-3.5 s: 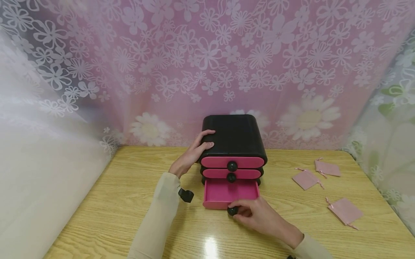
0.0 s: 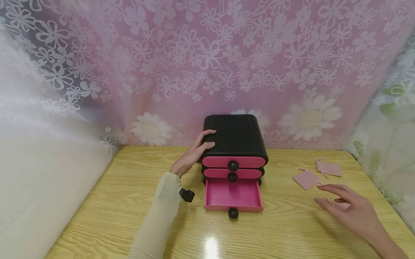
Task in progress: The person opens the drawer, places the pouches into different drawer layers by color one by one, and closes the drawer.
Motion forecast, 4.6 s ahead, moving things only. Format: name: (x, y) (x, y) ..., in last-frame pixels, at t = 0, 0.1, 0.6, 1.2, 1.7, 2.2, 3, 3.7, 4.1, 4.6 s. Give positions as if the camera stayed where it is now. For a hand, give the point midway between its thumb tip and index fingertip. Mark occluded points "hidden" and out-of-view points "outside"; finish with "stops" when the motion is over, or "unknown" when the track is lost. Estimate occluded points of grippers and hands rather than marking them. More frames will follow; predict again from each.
pink drawstring pouch: (344, 208) (344, 208) (344, 208) (344, 208) (344, 208) (344, 211) (339, 212) (328, 210) (320, 209) (310, 206)
right hand: (321, 194) (325, 193) (342, 194) (345, 199) (345, 206) (341, 208) (340, 208) (332, 207) (325, 205) (315, 202)

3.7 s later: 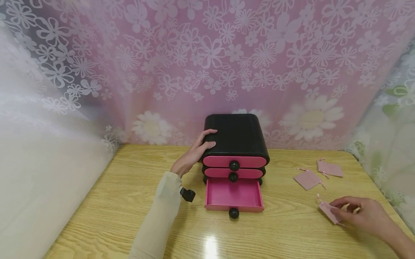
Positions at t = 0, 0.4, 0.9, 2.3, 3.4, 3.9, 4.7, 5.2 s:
pink drawstring pouch: (331, 212) (323, 210) (313, 207) (286, 197) (264, 194) (255, 194) (244, 194) (240, 195)
right hand: (334, 208) (326, 206) (316, 203) (292, 195) (271, 192) (263, 192) (251, 193) (247, 194)

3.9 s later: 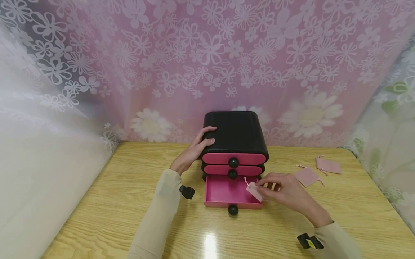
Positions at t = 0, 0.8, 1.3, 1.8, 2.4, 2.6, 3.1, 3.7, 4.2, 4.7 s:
pink drawstring pouch: (255, 191) (243, 191) stops
right hand: (262, 189) (250, 190) (246, 191) (245, 192) (246, 190) (248, 189) (256, 188) (272, 184) (283, 182) (293, 181)

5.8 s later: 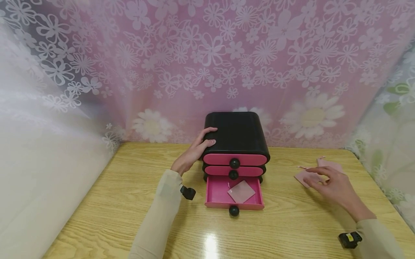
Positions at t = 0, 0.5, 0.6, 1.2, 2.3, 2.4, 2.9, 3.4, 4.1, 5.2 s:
pink drawstring pouch: (307, 178) (307, 178) (307, 178) (304, 178) (303, 178) (303, 178) (303, 180) (303, 180) (303, 180) (297, 181)
right hand: (310, 176) (311, 176) (311, 176) (309, 176) (308, 179) (308, 179) (309, 179) (309, 180) (310, 180) (303, 181)

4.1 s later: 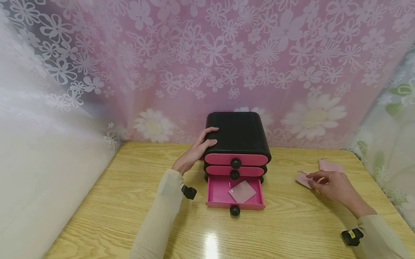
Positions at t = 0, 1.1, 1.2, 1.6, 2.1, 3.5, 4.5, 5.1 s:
pink drawstring pouch: (305, 181) (298, 182) (297, 182) (290, 184) (284, 185) (266, 188) (252, 188) (244, 188)
right hand: (311, 180) (304, 181) (303, 181) (297, 184) (291, 187) (275, 191) (260, 191) (252, 191)

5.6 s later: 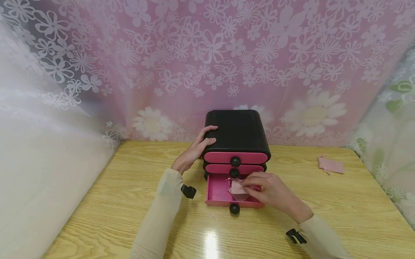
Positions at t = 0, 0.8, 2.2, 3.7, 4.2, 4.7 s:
right hand: (246, 189) (245, 189) (269, 182) (307, 169) (316, 165) (325, 164)

